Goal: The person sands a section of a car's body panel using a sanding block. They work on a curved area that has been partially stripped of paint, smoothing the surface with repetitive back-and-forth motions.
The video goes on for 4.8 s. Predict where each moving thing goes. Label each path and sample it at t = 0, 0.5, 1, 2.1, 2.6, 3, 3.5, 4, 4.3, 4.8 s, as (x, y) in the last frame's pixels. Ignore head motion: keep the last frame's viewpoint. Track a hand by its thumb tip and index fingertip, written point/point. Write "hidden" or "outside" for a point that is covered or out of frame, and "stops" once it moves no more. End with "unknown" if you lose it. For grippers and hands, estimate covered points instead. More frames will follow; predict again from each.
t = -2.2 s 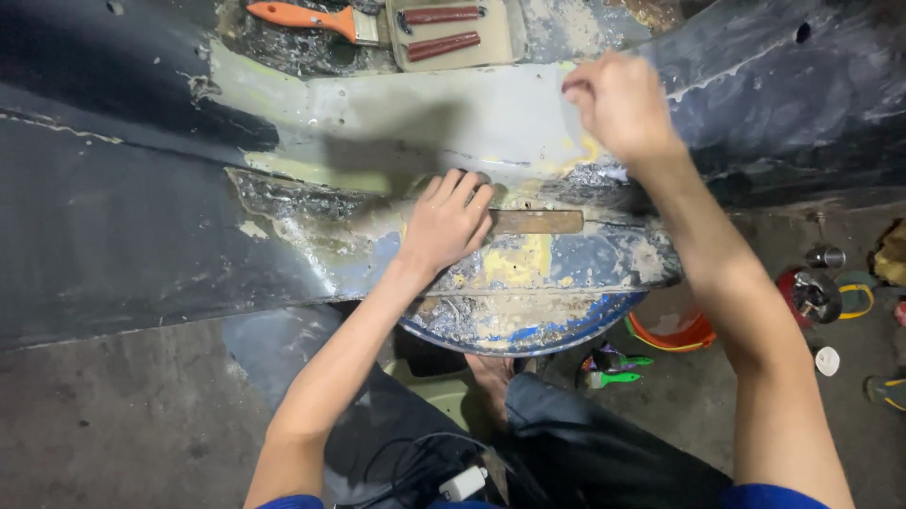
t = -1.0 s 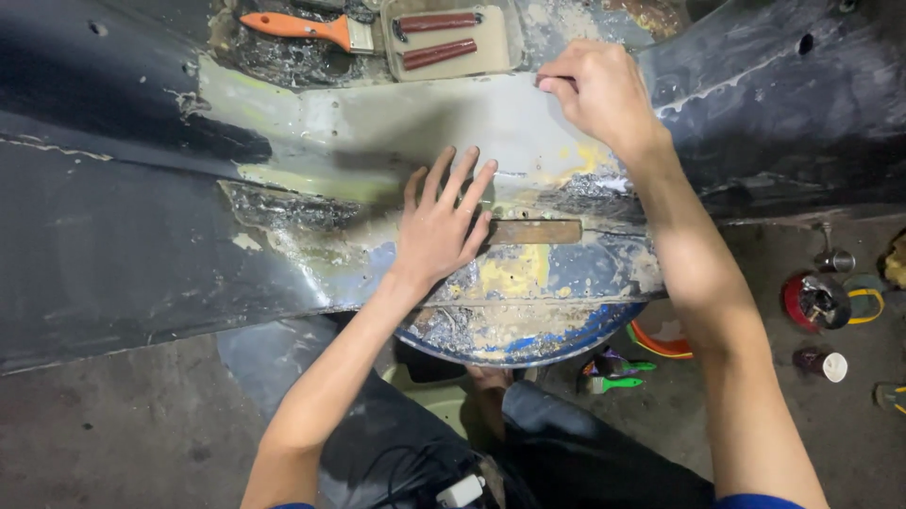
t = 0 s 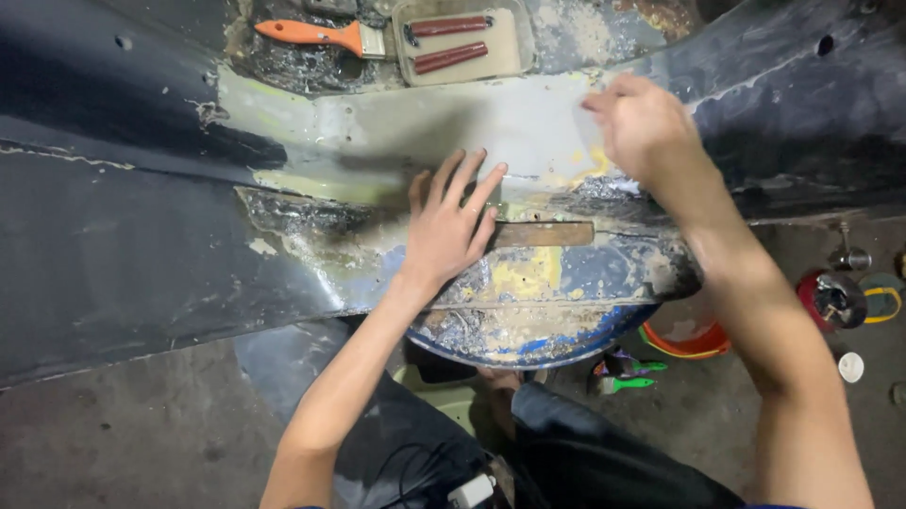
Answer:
small reddish-brown sandpaper roll: (595, 102) (608, 138) hidden (635, 155) (612, 139) (611, 160) (605, 162) (634, 176) (633, 157) (609, 145)
left hand: (492, 208)/(498, 163) (415, 156)/(404, 121) (413, 160)/(371, 110) (397, 149)/(374, 108) (401, 156)/(372, 111) stops
right hand: (609, 108)/(595, 101) (602, 155)/(611, 124) (563, 172)/(548, 132) (624, 184)/(633, 157) (599, 170)/(615, 132) (590, 183)/(609, 148) (595, 180)/(608, 145) (626, 185)/(630, 164) (641, 167)/(638, 139) (607, 155)/(612, 140)

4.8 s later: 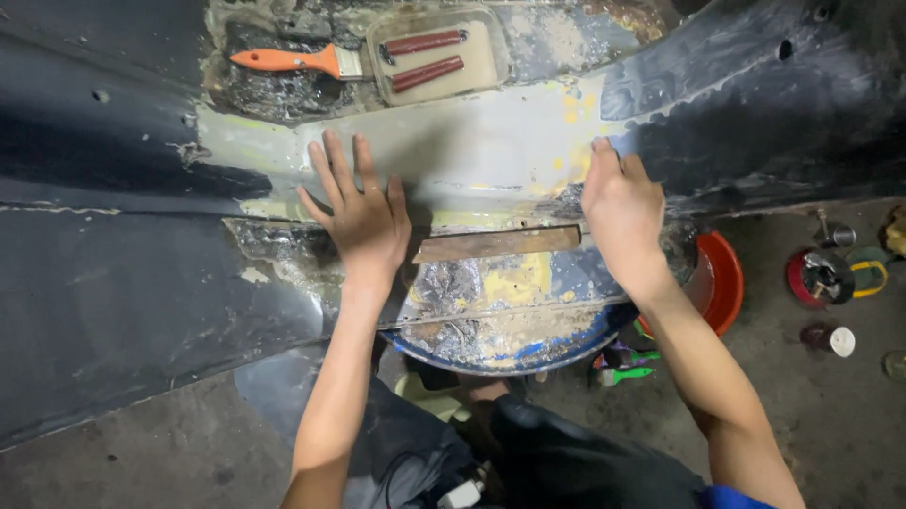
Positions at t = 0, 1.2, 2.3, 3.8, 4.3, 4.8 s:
small reddish-brown sandpaper roll: (597, 150) hidden (592, 173) (292, 137) (301, 164) (300, 148)
left hand: (395, 178)/(362, 136) (408, 184)/(374, 142) (410, 188)/(375, 150) (465, 218)/(433, 174) (469, 223)/(446, 186) (468, 224)/(443, 169)
right hand: (596, 160)/(600, 145) (605, 165)/(608, 156) (602, 176)/(603, 170) (300, 143)/(282, 131) (296, 162)/(294, 157) (293, 150)/(291, 146)

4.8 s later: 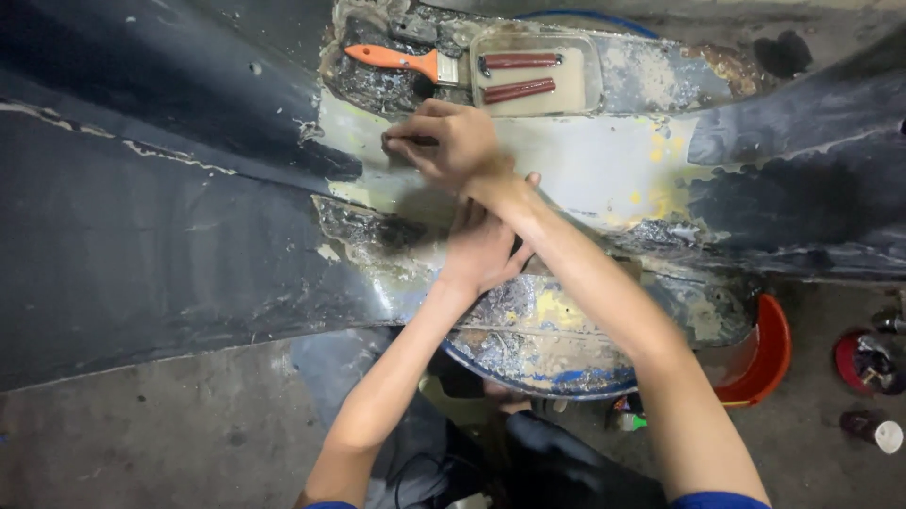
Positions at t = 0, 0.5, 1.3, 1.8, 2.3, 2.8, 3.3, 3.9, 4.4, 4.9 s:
small reddish-brown sandpaper roll: (401, 141) (398, 142) (399, 123) (401, 131) (677, 219) (682, 206) (682, 196) (701, 138) (691, 140) (686, 168)
left hand: (541, 243)/(525, 186) (537, 237)/(523, 176) (535, 238)/(522, 178) (543, 238)/(525, 198) (530, 221)/(532, 177) (531, 222)/(534, 175) (529, 221)/(532, 176) (530, 217)/(531, 171) (528, 218)/(532, 172) (522, 210)/(537, 174)
right hand: (394, 143)/(392, 139) (394, 141)/(388, 131) (395, 133)/(390, 126) (390, 139)/(396, 136) (663, 229)/(659, 224) (663, 220)/(676, 196) (667, 207)/(680, 187) (686, 160)/(690, 146) (681, 163)/(680, 143) (671, 191)/(673, 164)

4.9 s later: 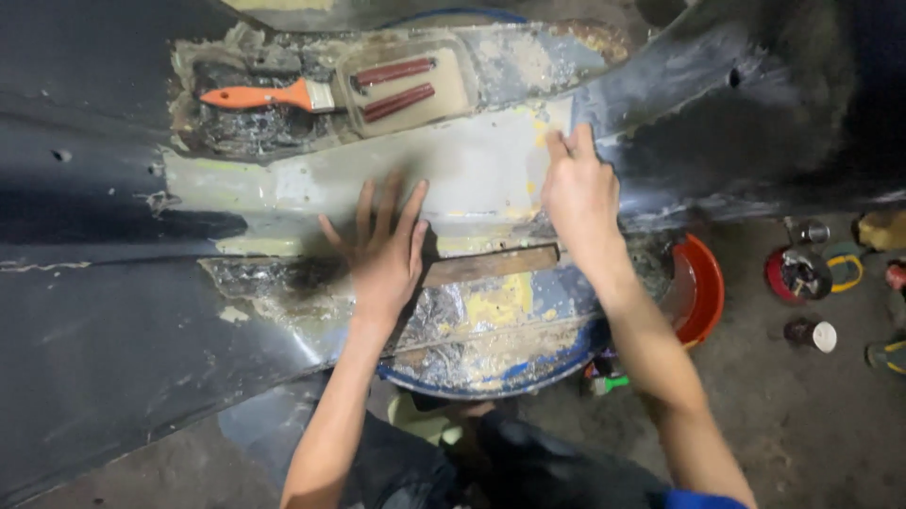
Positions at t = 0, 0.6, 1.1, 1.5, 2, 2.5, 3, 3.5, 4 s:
small reddish-brown sandpaper roll: (566, 143) (559, 196) (578, 196) (595, 201) (610, 189) (588, 174) (585, 175) (609, 199) (612, 170)
left hand: (425, 220)/(428, 183) (442, 223)/(430, 181) (442, 223)/(430, 182) (441, 222)/(429, 181) (442, 223)/(430, 182) (442, 224)/(430, 182) (442, 222)/(432, 179) (389, 187)/(375, 150) (388, 149)/(354, 134)
right hand: (559, 168)/(554, 141) (546, 205)/(540, 181) (555, 205)/(547, 195) (577, 205)/(571, 191) (588, 194)/(584, 180) (567, 179)/(567, 170) (571, 184)/(567, 170) (591, 201)/(589, 203) (593, 180)/(594, 171)

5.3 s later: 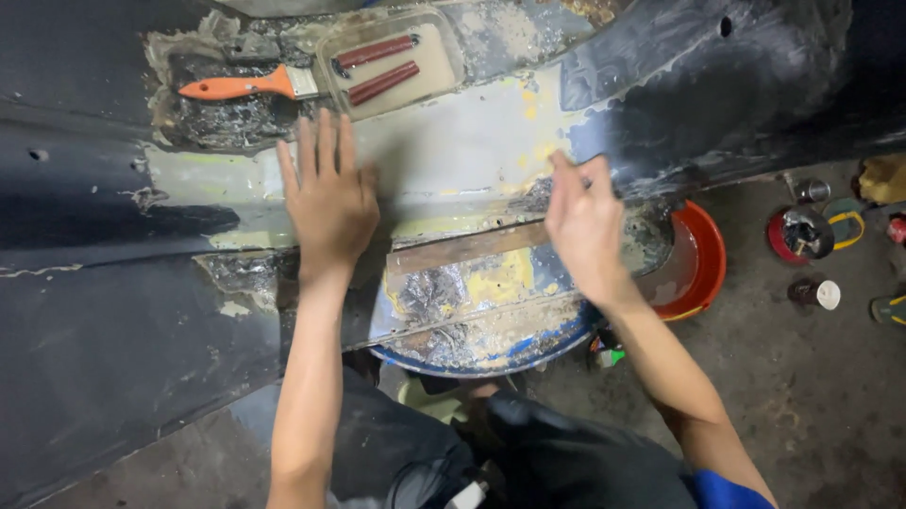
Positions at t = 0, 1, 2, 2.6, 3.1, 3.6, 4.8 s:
small reddish-brown sandpaper roll: (579, 173) (574, 165) (494, 146) (511, 130) (451, 98) (412, 152) (460, 187)
left hand: (370, 159)/(346, 117) (420, 190)/(387, 133) (430, 209)/(420, 157) (431, 225)/(432, 181) (484, 260)/(478, 241) (476, 244)/(480, 234) (470, 282)/(464, 221)
right hand: (555, 172)/(549, 155) (560, 159)/(552, 146) (497, 155)/(479, 148) (505, 134)/(492, 132) (451, 108)/(447, 100) (414, 148)/(408, 143) (465, 195)/(463, 188)

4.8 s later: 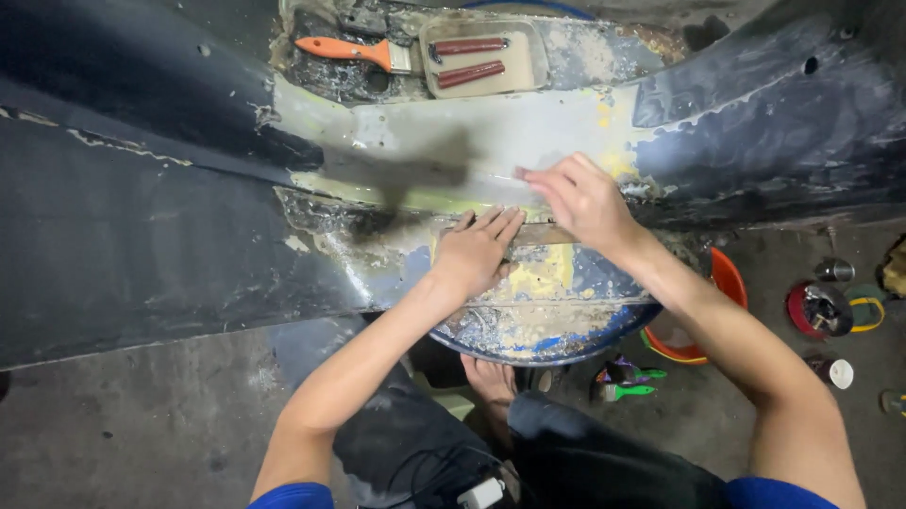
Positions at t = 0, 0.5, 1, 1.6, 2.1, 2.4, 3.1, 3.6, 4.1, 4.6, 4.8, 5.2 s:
small reddish-brown sandpaper roll: (527, 175) (487, 193) (491, 198) (534, 208) (546, 196) (520, 195) (375, 161) (541, 206) (494, 201) (445, 196) (531, 204) (465, 181)
left hand: (511, 270)/(516, 214) (507, 271)/(494, 214) (491, 260)/(475, 218) (516, 221)/(505, 215) (528, 210)/(516, 203) (517, 209)/(501, 180) (363, 185)/(352, 161) (521, 206)/(519, 178) (430, 204)/(415, 168) (413, 200)/(396, 160) (429, 209)/(418, 162) (408, 190)/(414, 164)
right hand: (530, 184)/(529, 177) (492, 202)/(494, 202) (496, 207)/(494, 206) (539, 206)/(543, 201) (538, 210)/(540, 195) (517, 202)/(523, 193) (382, 183)/(382, 175) (541, 212)/(549, 215) (442, 199)/(440, 194) (463, 195)/(469, 195) (529, 205)/(538, 204) (462, 197)/(472, 196)

